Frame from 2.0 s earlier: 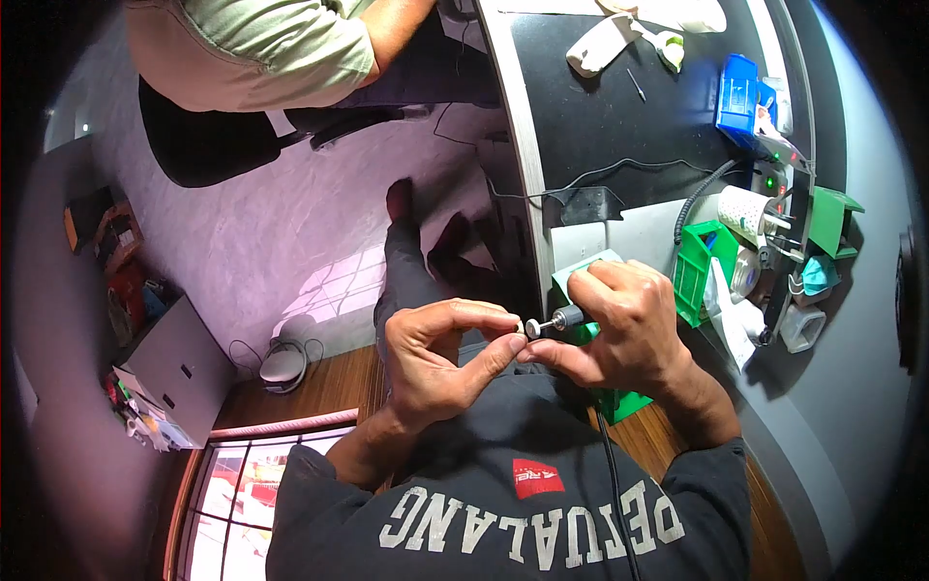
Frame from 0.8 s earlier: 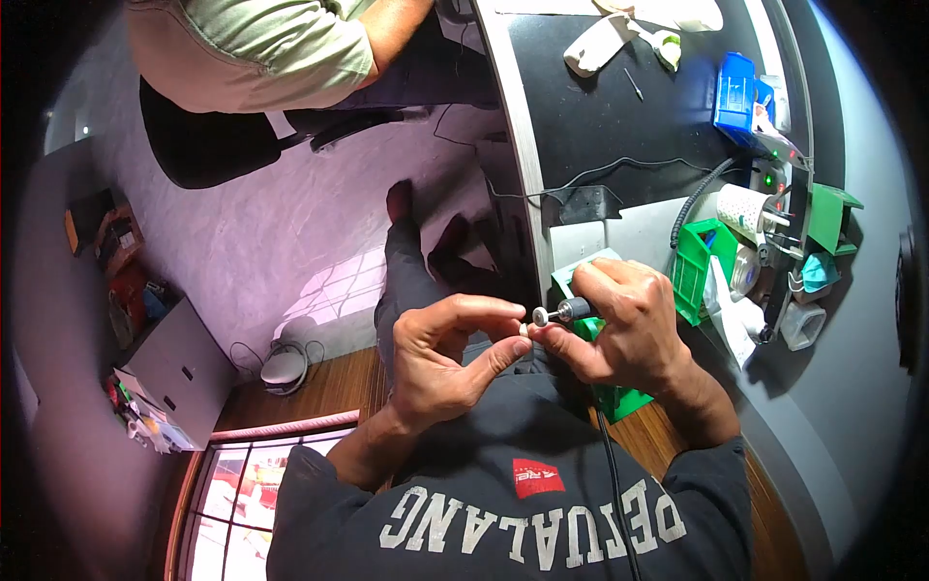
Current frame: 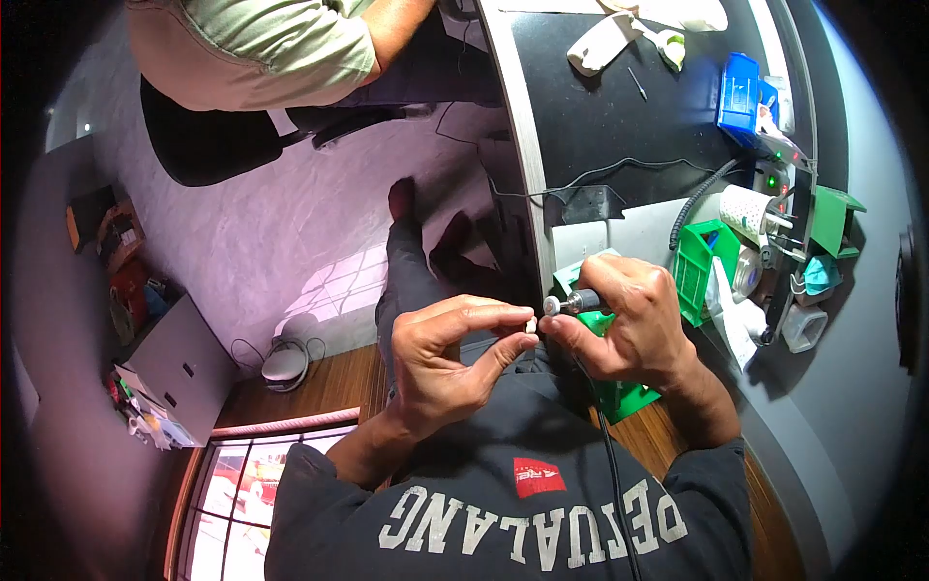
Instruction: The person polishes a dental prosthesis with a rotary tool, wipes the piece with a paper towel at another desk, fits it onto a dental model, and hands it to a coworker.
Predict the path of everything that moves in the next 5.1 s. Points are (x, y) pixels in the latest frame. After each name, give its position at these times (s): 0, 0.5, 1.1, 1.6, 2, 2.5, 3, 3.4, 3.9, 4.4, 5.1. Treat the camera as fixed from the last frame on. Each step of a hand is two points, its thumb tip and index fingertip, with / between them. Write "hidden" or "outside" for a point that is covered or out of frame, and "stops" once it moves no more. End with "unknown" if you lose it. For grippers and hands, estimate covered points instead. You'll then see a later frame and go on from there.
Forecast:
dark grey rotary handpiece: (586, 301) (580, 313) (575, 313) (577, 313) (585, 312) (576, 321) (576, 322) (578, 320) (589, 320) (597, 323) (585, 327)
polishing wheel bit: (553, 305) (540, 324) (533, 324) (536, 324) (545, 320) (536, 332) (536, 332) (538, 329) (553, 331) (563, 338) (544, 339)
left hand: (529, 341)/(526, 314) (519, 336)/(522, 310) (516, 338)/(520, 314) (517, 340)/(520, 315) (519, 343)/(520, 319) (518, 344)/(521, 322) (519, 344)/(521, 320) (521, 345)/(523, 321) (519, 352)/(524, 330) (530, 355)/(539, 338) (522, 347)/(473, 253)
right hand: (544, 330)/(597, 301) (533, 348)/(604, 314) (532, 348)/(598, 312) (531, 349)/(604, 314) (536, 348)/(606, 316) (531, 357)/(603, 318) (533, 355)/(596, 322) (533, 354)/(606, 322) (545, 338)/(605, 319) (552, 339)/(609, 320) (535, 359)/(611, 322)

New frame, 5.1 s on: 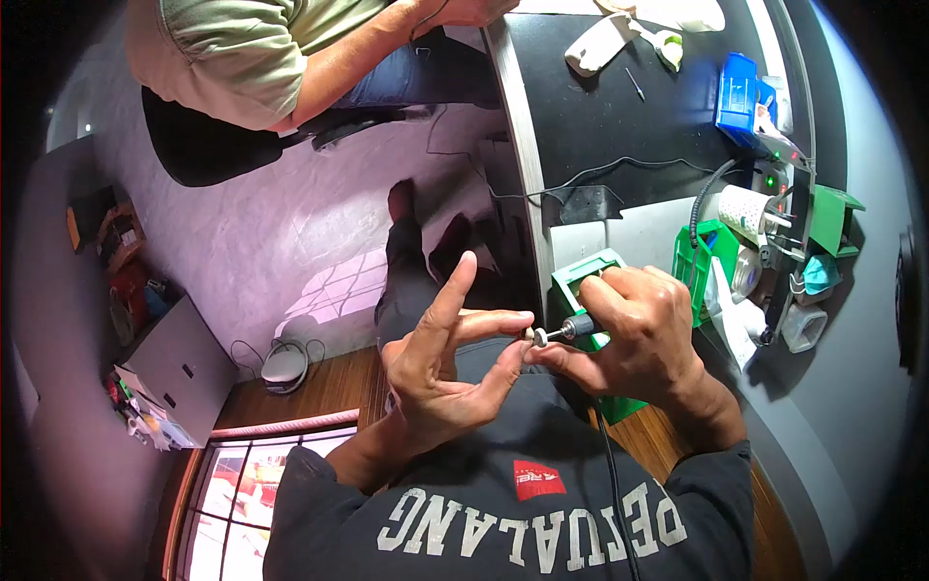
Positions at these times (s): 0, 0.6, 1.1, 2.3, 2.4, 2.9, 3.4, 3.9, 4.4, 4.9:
dark grey rotary handpiece: (582, 325) (583, 320) (576, 326) (577, 324) (580, 322) (598, 327) (580, 332) (580, 331) (585, 325) (697, 171)
small white dental crown: (528, 333) (526, 334) (524, 336) (525, 338) (526, 339) (522, 336) (528, 341) (527, 340) (526, 341) (518, 308)
polishing wheel bit: (541, 337) (542, 329) (535, 335) (536, 333) (539, 331) (561, 338) (540, 341) (539, 340) (545, 331) (681, 116)
left hand: (520, 345)/(469, 250) (514, 345)/(468, 248) (517, 348)/(471, 250) (515, 349)/(477, 255) (515, 348)/(477, 254) (516, 348)/(484, 257) (520, 352)/(502, 283) (516, 351)/(499, 285) (518, 349)/(502, 287) (509, 316)/(508, 303)
right hand: (532, 357)/(608, 320) (538, 355)/(608, 318) (533, 357)/(603, 320) (535, 358)/(600, 318) (533, 356)/(602, 319) (552, 346)/(614, 325) (536, 367)/(608, 328) (536, 364)/(604, 323) (541, 359)/(608, 323) (679, 173)/(684, 176)

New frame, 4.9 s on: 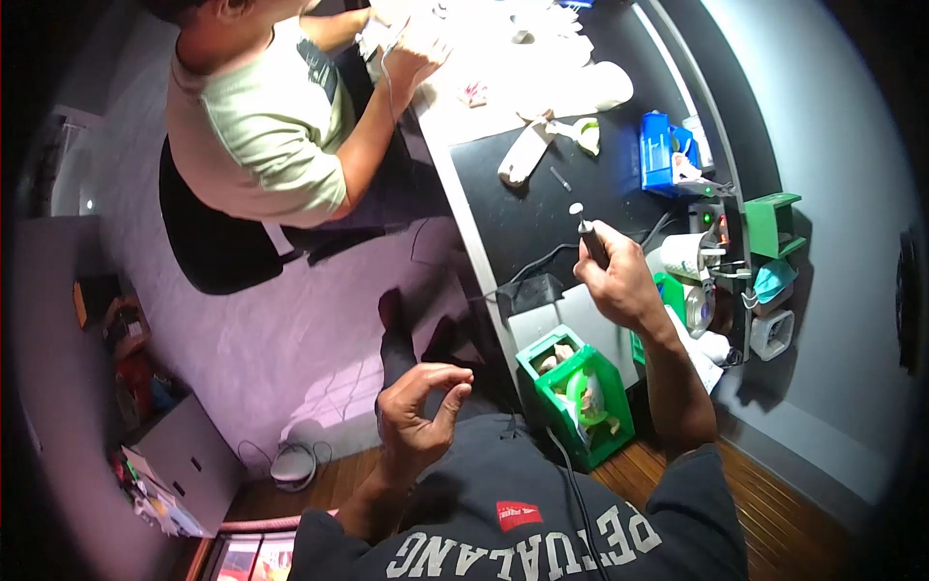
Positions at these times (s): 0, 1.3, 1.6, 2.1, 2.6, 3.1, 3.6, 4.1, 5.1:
dark grey rotary handpiece: (597, 248) (595, 197) (585, 200) (577, 204) (584, 198) (606, 227) (596, 222) (627, 221) (620, 248)
small white dental crown: (472, 379) hidden hidden hidden hidden hidden (538, 219) stops
polishing wheel bit: (576, 209) (616, 158) (604, 162) (600, 165) (602, 160) (626, 168) (592, 169) (615, 177) hidden
left hand: (466, 385)/(463, 376) (561, 191)/(565, 207) (554, 197)/(560, 216) (549, 197)/(552, 213) (561, 198)/(564, 208) (537, 219)/(540, 204) (611, 208)/(611, 206) (666, 221)/(643, 206) (561, 189)/(562, 184)
right hand: (581, 255)/(589, 255) (591, 187)/(582, 187) (585, 196)/(576, 195) (581, 192)/(574, 195) (575, 211)/(566, 205) (611, 216)/(597, 217) (582, 240)/(593, 228) (595, 261)/(602, 232) (605, 269)/(612, 282)

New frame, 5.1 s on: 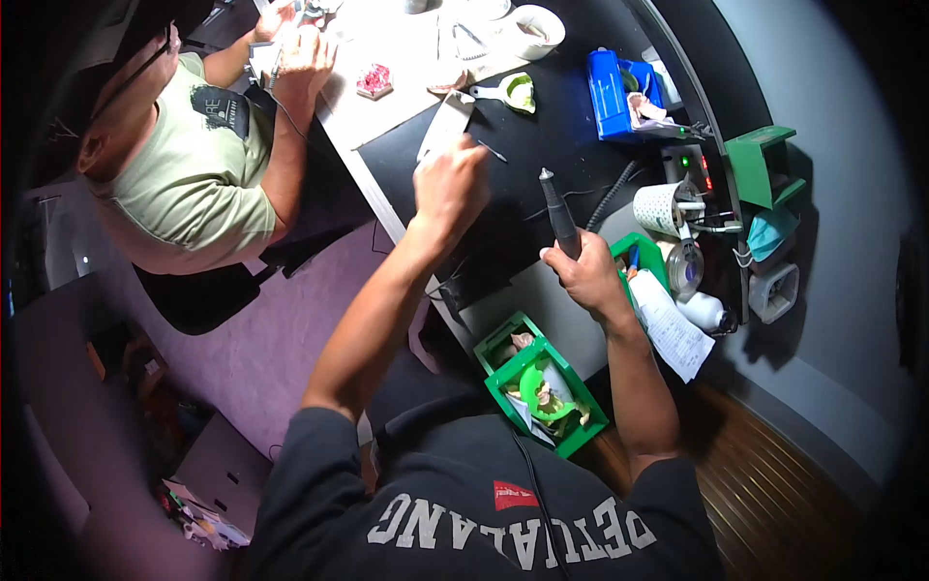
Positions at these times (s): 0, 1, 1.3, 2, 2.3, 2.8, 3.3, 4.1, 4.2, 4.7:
dark grey rotary handpiece: (562, 222) (540, 226) (537, 228) (544, 201) (555, 184) (461, 140) (434, 145) stops
polishing wheel bit: hidden hidden hidden (445, 197) (455, 193) (406, 212) (361, 250) (329, 290) (325, 292) (323, 312)
thin metal bur: (492, 151) (510, 171) (504, 174) (521, 150) (536, 114) (462, 80) hidden hidden hidden hidden
left hand: (485, 166)/(486, 160) (491, 151)/(499, 144) (491, 154)/(498, 146) (553, 210)/(543, 193) (453, 202)/(450, 191) (411, 217)/(407, 217) (368, 254)/(365, 254) (338, 293)/(334, 292) (334, 295)/(331, 294) (330, 315)/(327, 314)
right hand: (546, 251)/(559, 263) (529, 237)/(541, 268) (528, 238)/(540, 270) (540, 232)/(547, 232) (546, 188)/(549, 207) (440, 140)/(453, 157) (439, 131)/(456, 151) (477, 203)/(477, 195) (478, 201)/(477, 191) (456, 215)/(464, 207)

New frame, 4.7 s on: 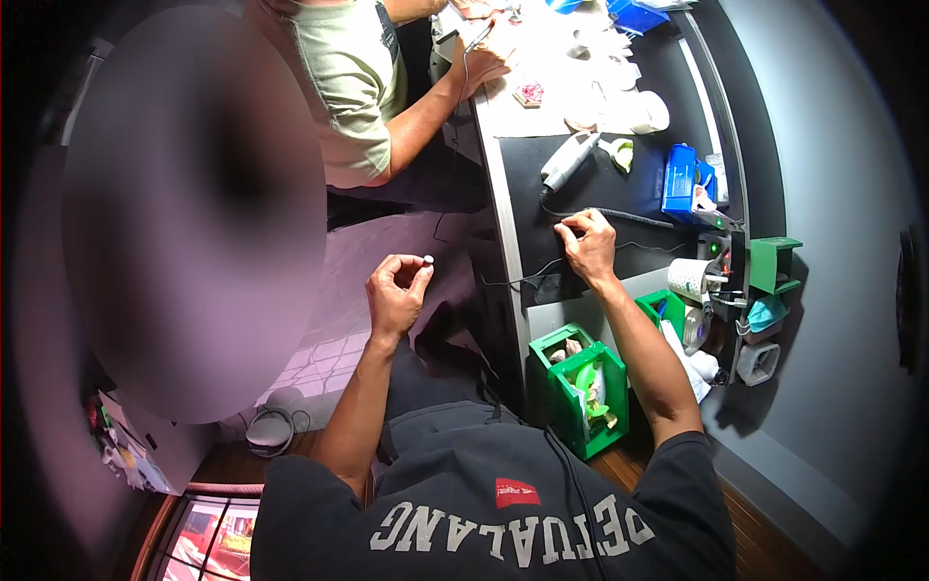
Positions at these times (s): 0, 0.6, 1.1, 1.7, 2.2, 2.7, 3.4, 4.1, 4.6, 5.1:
polishing wheel bit: (428, 260) (337, 334) (129, 334) (59, 214) (62, 141) hidden hidden hidden hidden hidden
left hand: (427, 267)/(422, 266) (344, 338)/(339, 335) (141, 333)/(136, 323) (62, 218)/(63, 212) (63, 141)/(63, 141) unknown
right hand: (559, 227)/(566, 222) (604, 249)/(601, 250) (166, 354)/(174, 347) (69, 172)/(73, 174) unknown

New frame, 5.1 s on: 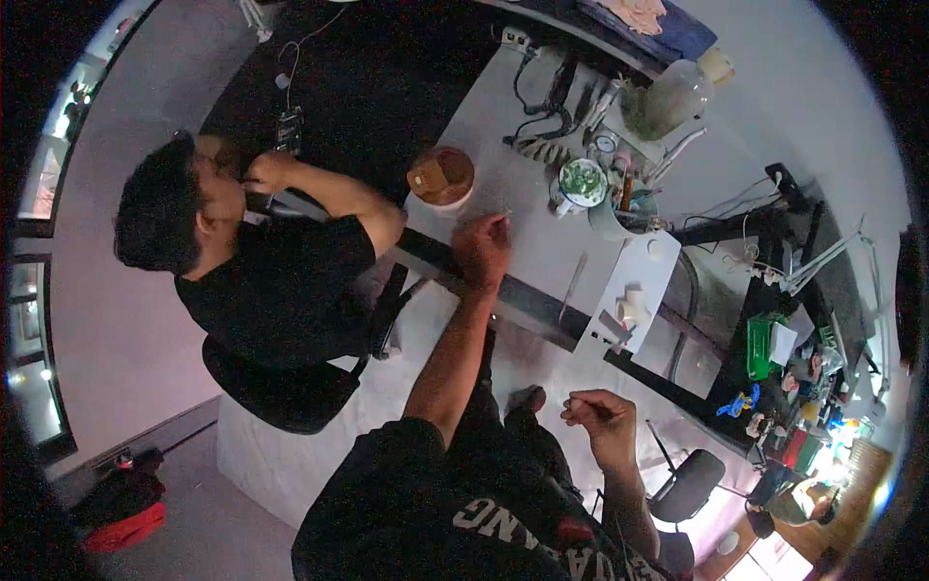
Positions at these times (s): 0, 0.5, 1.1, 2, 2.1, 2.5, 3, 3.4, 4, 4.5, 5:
small white dental crown: (566, 404) (582, 408) (597, 543) outside outside outside outside outside outside outside outside
left hand: (506, 221)/(500, 217) (503, 107)/(495, 105) (504, 100)/(487, 95) outside outside outside outside outside outside outside outside
right hand: (574, 402)/(570, 398) (590, 407)/(588, 403) (626, 398)/(625, 398) outside outside outside outside outside outside outside outside

